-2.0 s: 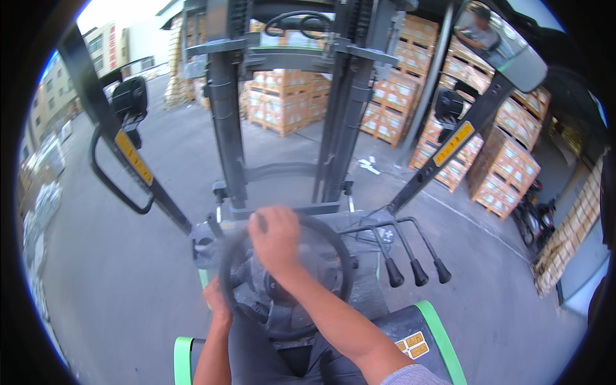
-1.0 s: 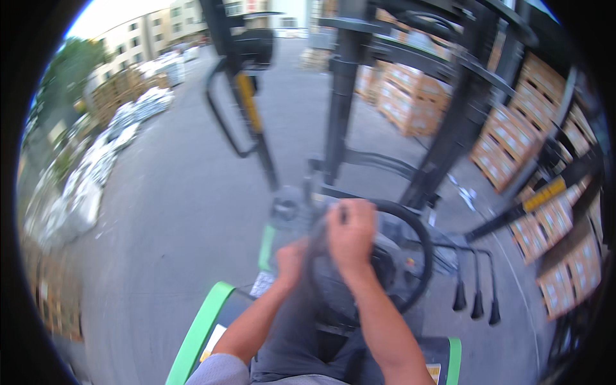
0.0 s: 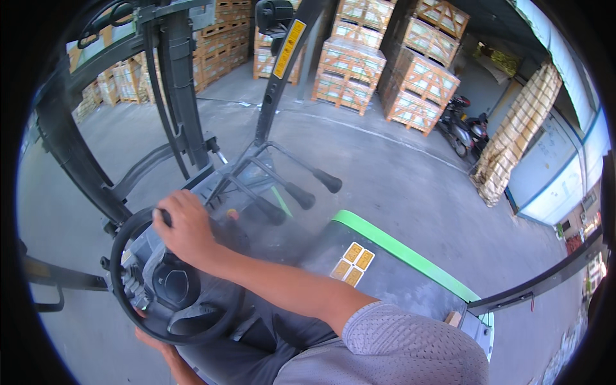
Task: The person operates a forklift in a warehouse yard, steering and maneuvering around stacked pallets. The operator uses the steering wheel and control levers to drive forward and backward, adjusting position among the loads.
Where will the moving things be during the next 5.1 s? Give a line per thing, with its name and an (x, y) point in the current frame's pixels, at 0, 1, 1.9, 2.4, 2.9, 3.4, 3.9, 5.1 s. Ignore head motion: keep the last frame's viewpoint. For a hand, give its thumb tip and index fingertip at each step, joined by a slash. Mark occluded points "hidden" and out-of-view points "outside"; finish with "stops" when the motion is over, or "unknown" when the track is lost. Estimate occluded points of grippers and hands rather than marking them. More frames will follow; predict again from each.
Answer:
black forklift steering wheel: (176, 278) (171, 271) (163, 274) (175, 253) (170, 235) (134, 222) (129, 241) (71, 292)
left hand: (137, 306)/(148, 318) (128, 305)/(140, 312) (127, 307)/(141, 322) (131, 285)/(136, 285) (127, 269)/(135, 274) (117, 262)/(122, 274) (108, 272)/(115, 284) (80, 283)/(86, 299)
right hand: (159, 213)/(164, 208) (196, 218)/(198, 212) (176, 356)/(171, 350) (229, 231)/(225, 231) (178, 155)/(183, 154) (103, 170)/(105, 166) (83, 283)/(82, 276) (67, 243)/(66, 242)

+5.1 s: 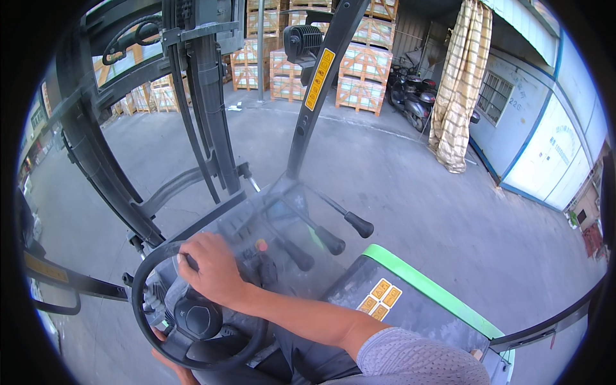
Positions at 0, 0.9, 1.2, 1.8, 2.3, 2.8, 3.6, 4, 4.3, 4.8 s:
black forklift steering wheel: (198, 309) (174, 344) (176, 341) (156, 358) (163, 343) (145, 354) (144, 349) (141, 349) (127, 356) (138, 348)
left hand: (155, 327)/(166, 342) (146, 342)/(153, 351) (147, 345)/(155, 348) (142, 324)/(151, 332) (141, 341)/(144, 344) (121, 336)/(133, 344) (118, 332)/(121, 334) (107, 317)/(116, 324) stops
right hand: (182, 256)/(186, 252) (218, 383)/(218, 381) outside (149, 369)/(146, 367) outside (183, 368)/(181, 367) outside (92, 349)/(94, 346) (126, 325)/(128, 322) (87, 322)/(90, 321)

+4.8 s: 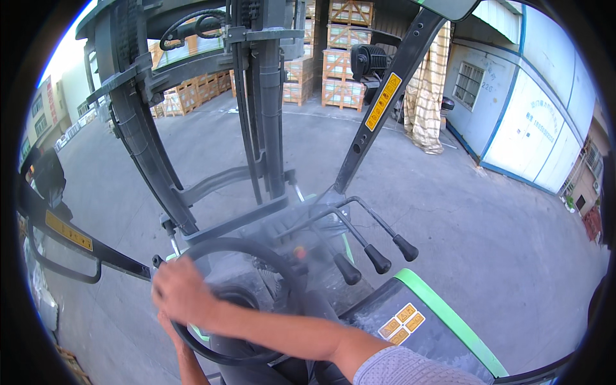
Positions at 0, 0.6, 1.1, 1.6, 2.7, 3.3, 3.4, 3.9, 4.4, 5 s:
black forklift steering wheel: (234, 302) (235, 304) (234, 305) (233, 304) (208, 318) (190, 321) (187, 321) (171, 326) (154, 321) (142, 318)
left hand: (164, 298)/(176, 308) (167, 296)/(174, 299) (168, 294)/(181, 303) (163, 294)/(174, 298) (155, 289)/(170, 295) (149, 287)/(162, 293) (146, 287)/(160, 292) (139, 285)/(153, 289) (134, 280)/(145, 285) (131, 274)/(141, 281)
right hand: (159, 292)/(164, 289) (171, 341)/(173, 333) (282, 307)/(287, 305) (171, 337)/(175, 333) (212, 272)/(216, 265) (207, 281)/(210, 278) (204, 283)/(208, 279) (189, 291)/(193, 290) (172, 293)/(174, 292) (157, 294)/(159, 294)

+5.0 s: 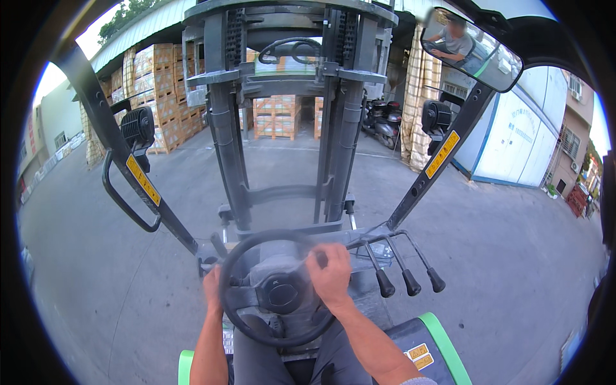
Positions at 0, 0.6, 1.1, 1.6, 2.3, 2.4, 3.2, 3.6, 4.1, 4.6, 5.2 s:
black forklift steering wheel: (280, 290) (255, 284) (240, 281) (227, 278) (217, 269) (216, 268) (200, 259) (197, 257) (216, 261) (189, 252) (260, 263)
left hand: (217, 265)/(224, 274) (206, 258)/(214, 270) (201, 254)/(209, 266) (200, 249)/(206, 262) (196, 242)/(202, 253) (195, 240)/(201, 252) (194, 236)/(199, 247) (197, 234)/(204, 241) (198, 232)/(206, 240) (186, 259)/(190, 264) (158, 323)/(153, 317)
right hand: (312, 254)/(318, 251) (290, 255)/(295, 252) (272, 252)/(277, 250) (256, 244)/(261, 242) (245, 239)/(249, 238) (248, 253)/(251, 251) (214, 219)/(216, 217) (175, 234)/(176, 231) (236, 275)/(240, 276) (178, 246)/(181, 247) (266, 260)/(273, 267)

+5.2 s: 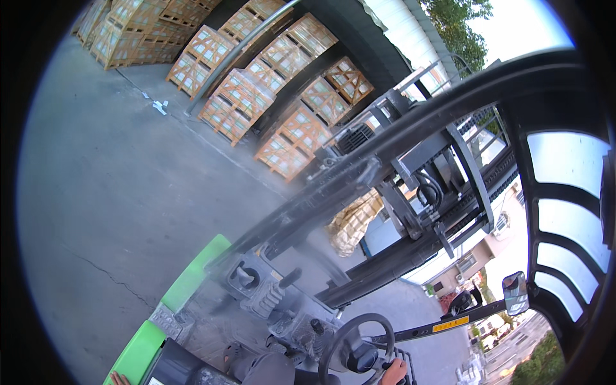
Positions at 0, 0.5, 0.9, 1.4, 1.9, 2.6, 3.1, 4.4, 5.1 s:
left hand: outside/(123, 374) outside/(125, 373) outside/(122, 371) (132, 382)/(115, 365) (121, 372)/(110, 357) (125, 375)/(115, 360) (190, 346)/(183, 338) (298, 304)/(286, 308) (294, 306)/(286, 307)
right hand: (396, 359)/(393, 362) (356, 331)/(357, 334) outside (383, 319)/(386, 318) (381, 326)/(385, 326) (384, 341)/(388, 341) (378, 361)/(384, 361) (308, 358)/(314, 355) (355, 376)/(363, 376)

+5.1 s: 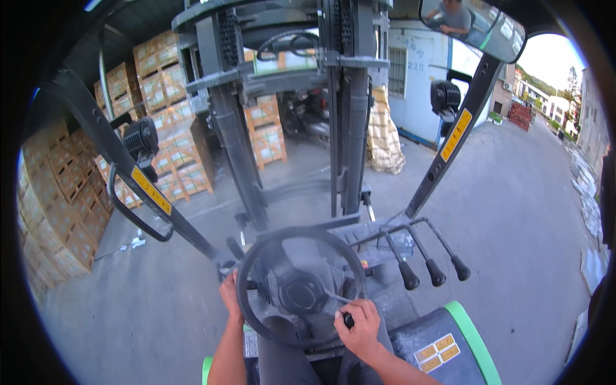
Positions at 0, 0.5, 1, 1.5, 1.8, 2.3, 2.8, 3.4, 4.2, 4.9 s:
black forklift steering wheel: (302, 289) (311, 288) (317, 284) (321, 285) (318, 285) (323, 284) (328, 278) (335, 288) (336, 288) (340, 285)
left hand: (237, 274)/(238, 278) (241, 280)/(240, 278) (244, 278)/(246, 283) (248, 277)/(250, 282) (245, 279)/(247, 283) (252, 273)/(251, 278) (251, 270)/(257, 279) (252, 283)/(256, 291) (250, 286)/(248, 289) (255, 279)/(259, 290)
right hand: (339, 313)/(345, 311) (325, 339)/(329, 334) (250, 312)/(251, 309) (250, 283)/(253, 280) (262, 328)/(264, 322) (355, 315)/(362, 309) (370, 302)/(375, 297) (328, 358)/(333, 350) (278, 343)/(276, 335) (303, 354)/(304, 346)

